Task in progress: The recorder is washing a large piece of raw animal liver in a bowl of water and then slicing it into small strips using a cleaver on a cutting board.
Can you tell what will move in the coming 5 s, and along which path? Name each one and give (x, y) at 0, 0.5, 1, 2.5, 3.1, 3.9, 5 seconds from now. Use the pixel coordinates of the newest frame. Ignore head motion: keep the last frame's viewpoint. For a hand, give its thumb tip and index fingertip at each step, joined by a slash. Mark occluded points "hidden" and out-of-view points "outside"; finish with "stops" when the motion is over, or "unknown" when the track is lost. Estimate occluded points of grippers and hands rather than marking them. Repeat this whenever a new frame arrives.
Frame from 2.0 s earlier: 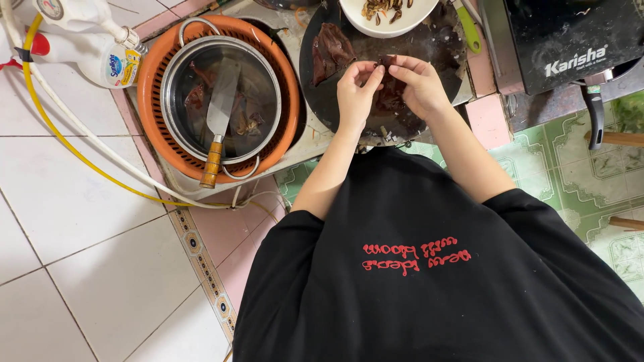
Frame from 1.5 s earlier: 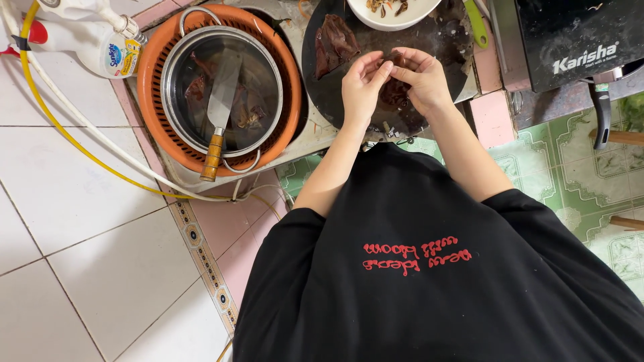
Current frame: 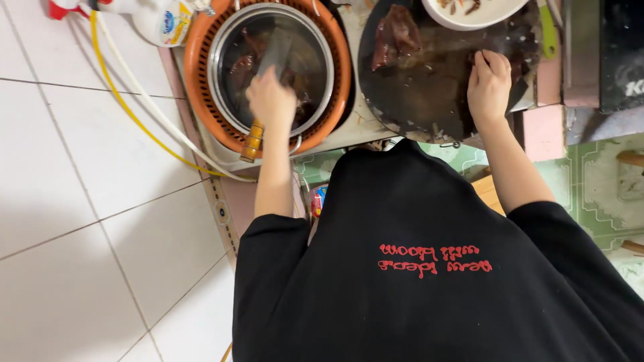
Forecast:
cleaver with wooden handle: (272, 68) (240, 89) (268, 75) (519, 78) (509, 69) (503, 80) (497, 86)
dark reddish-brown piece of liver: (475, 59) (472, 57) (470, 73) (475, 103) (478, 99) (473, 102) (473, 107)
left hand: (286, 90)/(275, 68) (253, 131)/(237, 98) (275, 125)/(267, 99) (420, 141)/(454, 107) (420, 128)/(441, 94) (419, 128)/(425, 110) (425, 129)/(428, 111)
right hand: (476, 67)/(477, 56) (471, 67)/(477, 50) (468, 72)/(470, 65) (471, 94)/(475, 94) (474, 90)/(479, 89) (469, 93)/(474, 94) (471, 96)/(476, 95)

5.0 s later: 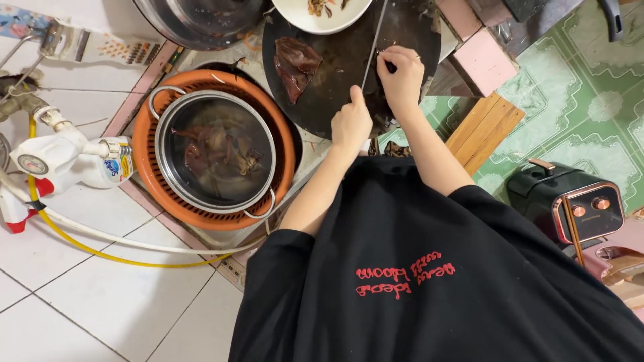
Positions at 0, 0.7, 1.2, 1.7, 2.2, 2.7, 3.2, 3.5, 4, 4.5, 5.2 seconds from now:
cleaver with wooden handle: (368, 65) (370, 65) (376, 59) (375, 71) (372, 57) (379, 49) (379, 50) (377, 65) (375, 63) (372, 54) (370, 61)
left hand: (362, 108)/(355, 91) (364, 105)/(356, 95) (366, 105)/(359, 93) (365, 114)/(360, 104) (358, 117)/(357, 69) (365, 109)/(365, 63) (365, 110)/(366, 64) (361, 125)/(361, 76) (363, 121)/(361, 73) (362, 115)/(359, 68) (359, 119)/(354, 73)

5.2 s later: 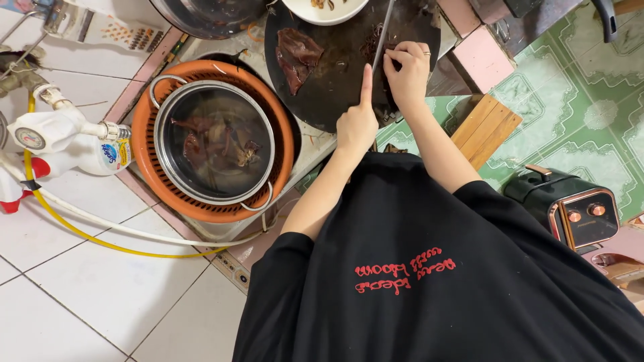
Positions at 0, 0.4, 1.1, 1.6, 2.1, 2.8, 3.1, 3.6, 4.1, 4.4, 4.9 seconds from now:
cleaver with wooden handle: (378, 53) (386, 64) (392, 49) (390, 57) (387, 67) (365, 61) (376, 70) (384, 75) (386, 72) (388, 52) (392, 69)
left hand: (365, 112)/(363, 65) (371, 125)/(370, 77) (376, 110)/(375, 64) (376, 117)/(374, 71) (375, 124)/(373, 77) (363, 105)/(350, 71) (368, 116)/(359, 82) (372, 133)/(370, 86) (374, 132)/(371, 84) (376, 108)/(372, 62) (377, 130)/(378, 79)
right hand: (387, 55)/(389, 51) (387, 57)/(392, 55) (388, 58)/(392, 55) (390, 59)/(393, 56) (390, 59)/(394, 56) (393, 51)/(394, 46) (392, 63)/(391, 57) (392, 59)/(393, 57) (393, 61)/(396, 59) stops

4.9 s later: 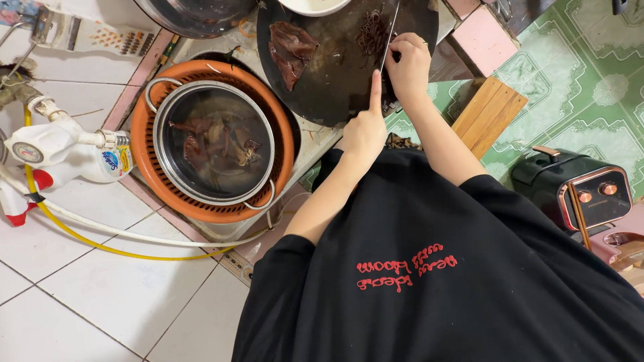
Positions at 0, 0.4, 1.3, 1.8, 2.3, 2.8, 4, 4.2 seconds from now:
cleaver with wooden handle: (385, 57) (383, 54) (387, 57) (360, 51) (388, 59) (385, 68) (361, 54) (356, 53)
left hand: (374, 121)/(372, 69) (371, 115)/(367, 68) (378, 117)/(373, 69) (354, 102)/(346, 62) (379, 119)/(373, 72) (376, 129)/(371, 80) (356, 113)/(349, 66) (347, 106)/(340, 65)

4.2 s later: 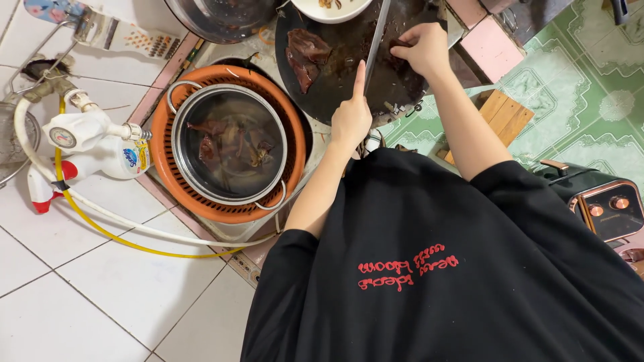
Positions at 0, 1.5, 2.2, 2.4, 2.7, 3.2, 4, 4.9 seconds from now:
cleaver with wooden handle: (373, 50) (386, 50) (389, 51) (390, 40) (387, 51) (389, 46) stops
left hand: (363, 102)/(357, 61) (375, 109)/(370, 61) (376, 110)/(373, 62) (378, 98)/(374, 53) (376, 110)/(370, 62) (376, 106)/(371, 58) (373, 110)/(370, 61) (379, 106)/(376, 59)

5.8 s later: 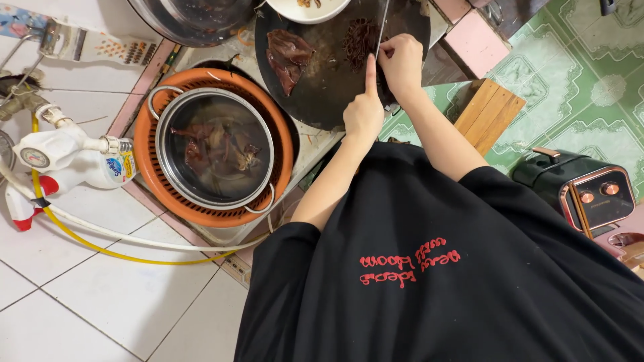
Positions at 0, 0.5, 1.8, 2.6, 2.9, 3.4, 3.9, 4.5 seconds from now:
cleaver with wooden handle: (378, 43) (376, 56) (376, 47) (377, 55) (380, 50) (373, 63) (379, 53) (380, 64)
left hand: (371, 105)/(365, 59) (364, 120)/(361, 70) (364, 108)/(360, 60) (364, 116)/(362, 67) (369, 112)/(367, 64) (360, 123)/(357, 75) (369, 112)/(366, 66) (368, 123)/(365, 76)

